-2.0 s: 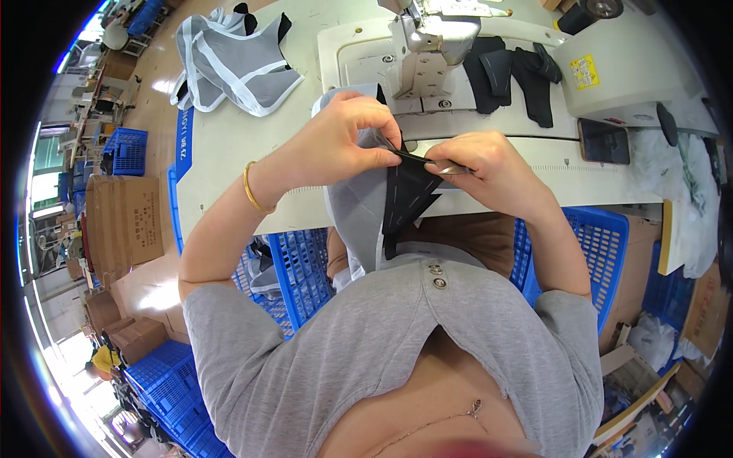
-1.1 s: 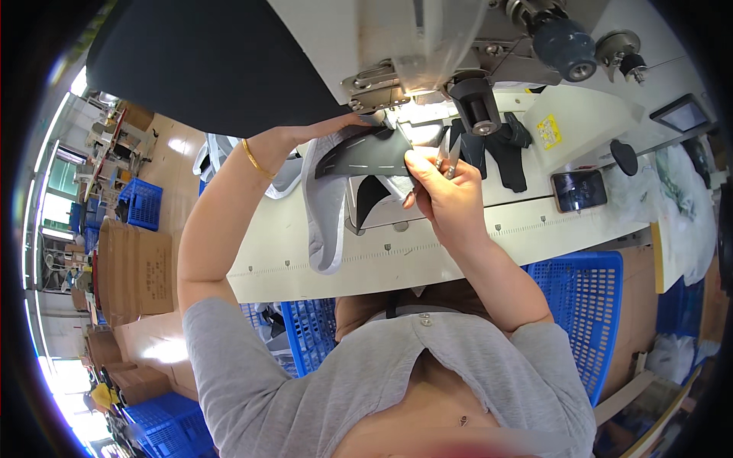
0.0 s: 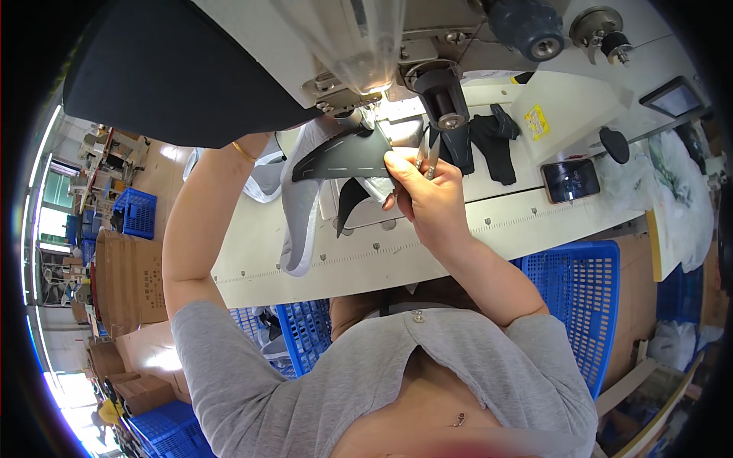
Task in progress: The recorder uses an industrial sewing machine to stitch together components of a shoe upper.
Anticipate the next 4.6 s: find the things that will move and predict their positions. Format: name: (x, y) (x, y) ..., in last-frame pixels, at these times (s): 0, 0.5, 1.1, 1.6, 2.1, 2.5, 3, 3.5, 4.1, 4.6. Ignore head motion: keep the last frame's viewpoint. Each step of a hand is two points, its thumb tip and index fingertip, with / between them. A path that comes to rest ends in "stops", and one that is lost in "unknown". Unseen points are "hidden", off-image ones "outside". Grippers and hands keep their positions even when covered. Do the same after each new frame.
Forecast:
grey and black shoe upper: (326, 172) (335, 152) (313, 139) (313, 138) (299, 128) (297, 132) (300, 127) (297, 130) (300, 130) (312, 126)
metal thread snips: (428, 156) (420, 164) (412, 175) (413, 174) (403, 153) (405, 158) (407, 159) (405, 160) (403, 164) (401, 164)
left hand: (324, 79)/(336, 81) (286, 131)/(283, 115) (366, 180)/(378, 154) (361, 182)/(369, 158) (353, 164)/(364, 139) (366, 171)/(374, 143) (366, 169)/(371, 146) (365, 178)/(375, 146) (367, 175)/(373, 144) (359, 169)/(368, 138)
right hand: (393, 155)/(384, 161) (386, 162)/(378, 168) (384, 179)/(371, 164) (381, 177)/(368, 176) (374, 160)/(361, 165) (379, 158)/(364, 165) (379, 161)/(364, 166) (380, 161)/(364, 168) (376, 172)/(359, 161) (371, 175)/(354, 148)

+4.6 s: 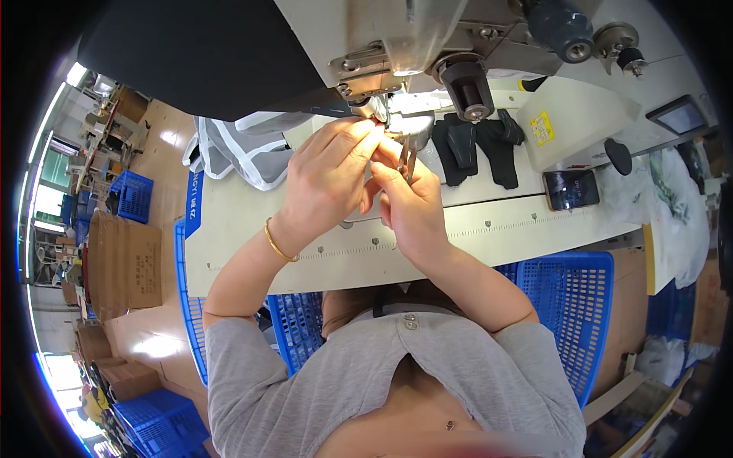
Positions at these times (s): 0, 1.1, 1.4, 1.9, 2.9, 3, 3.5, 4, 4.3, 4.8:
grey and black shoe upper: (321, 116) (259, 153) (316, 271) (353, 275) (374, 268) (374, 268) (370, 263) (373, 262) (376, 261) (382, 259)
metal thread snips: (408, 160) (432, 221) (380, 244) (397, 230) (405, 234) (404, 227) (393, 232) (399, 231) (397, 229) (432, 195)
left hand: (364, 162)/(377, 132) (217, 145)/(216, 139) (295, 201)/(290, 211) (359, 205)/(363, 221) (370, 207)/(370, 219) (374, 224)/(372, 228) (369, 216)/(371, 211) (367, 214)/(368, 209) (371, 214)/(372, 210) (375, 212)/(376, 210)
right hand: (377, 169)/(362, 140) (397, 214)/(385, 203) (347, 254)/(354, 218) (390, 241)/(395, 221) (388, 245)/(389, 241) (389, 238)/(389, 236) (394, 246)/(400, 221) (400, 242)/(408, 221) (399, 241)/(406, 219) (412, 213)/(416, 204)

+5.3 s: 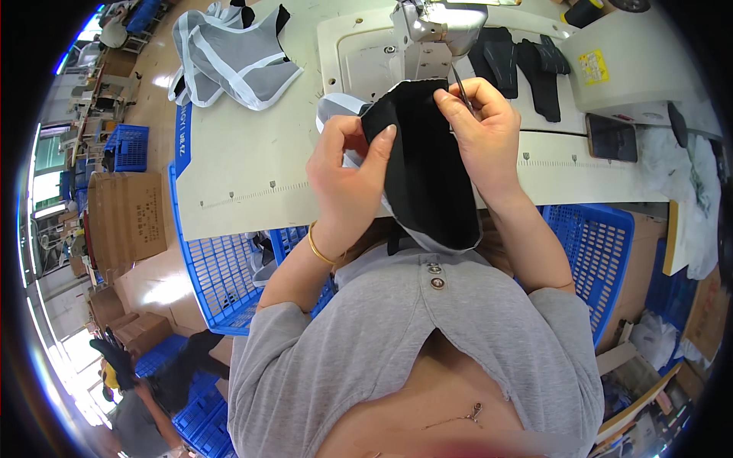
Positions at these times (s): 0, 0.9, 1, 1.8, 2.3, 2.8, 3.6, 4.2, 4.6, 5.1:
grey and black shoe upper: (418, 169) (420, 186) (420, 186) (394, 171) (400, 174) (245, 212) hidden hidden hidden hidden
metal thread snips: (462, 89) (406, 111) (407, 113) (409, 140) (406, 143) (460, 132) (431, 181) (377, 112) (377, 206) (441, 150)
grey and black shoe upper: (245, 62) (245, 62) (245, 62) (245, 62) (245, 62) (245, 62) (248, 60) (343, 178) (352, 189) (383, 194)
left hand: (389, 135)/(361, 123) (393, 126)/(398, 115) (396, 128)/(402, 119) (363, 117)/(370, 112) (373, 119)/(376, 115) (202, 219)/(194, 212) (230, 73)/(212, 83) (338, 208)/(344, 205) (308, 159)/(307, 129) (351, 159)/(357, 165)
right hand: (438, 95)/(448, 104) (409, 127)/(424, 99) (410, 126)/(425, 101) (409, 159)/(420, 136) (408, 161)/(417, 138) (459, 141)/(446, 134) (402, 179)/(404, 173) (359, 127)/(351, 114) (380, 190)/(368, 178) (425, 176)/(412, 176)

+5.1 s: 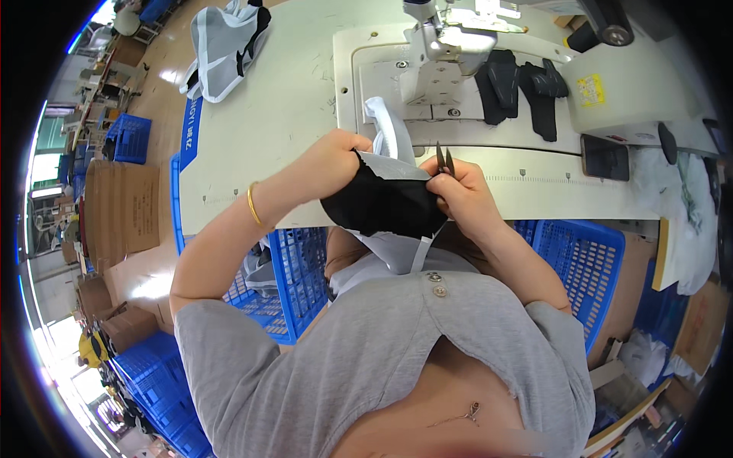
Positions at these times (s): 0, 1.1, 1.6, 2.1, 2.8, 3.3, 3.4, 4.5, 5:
metal thread snips: (444, 163) (558, 116) (538, 81) (526, 137) (520, 162) (435, 161) (436, 160) (446, 174) (473, 151)
grey and black shoe upper: (387, 200) (421, 197) (420, 201) (410, 206) (402, 209) (402, 214) (402, 215) (402, 213) (401, 168)
small black fabric piece: (553, 79) (553, 79) (555, 79) (507, 149) (467, 184) (398, 189) (399, 188) (385, 193) (387, 137)
left hand: (358, 165)/(364, 171) (400, 136)/(391, 155) (396, 138)/(390, 155) (378, 138)/(374, 155) (382, 143)/(393, 149) (372, 144)/(395, 152) (377, 149)/(396, 154) (372, 152)/(374, 154) (403, 90)/(399, 89)
right hand: (427, 186)/(415, 185) (542, 115)/(551, 110) (557, 88)/(553, 84) (514, 142)/(521, 138) (478, 163)/(483, 157) (408, 171)/(414, 180) (409, 170)/(416, 178) (417, 187)/(422, 184) (440, 141)/(438, 144)

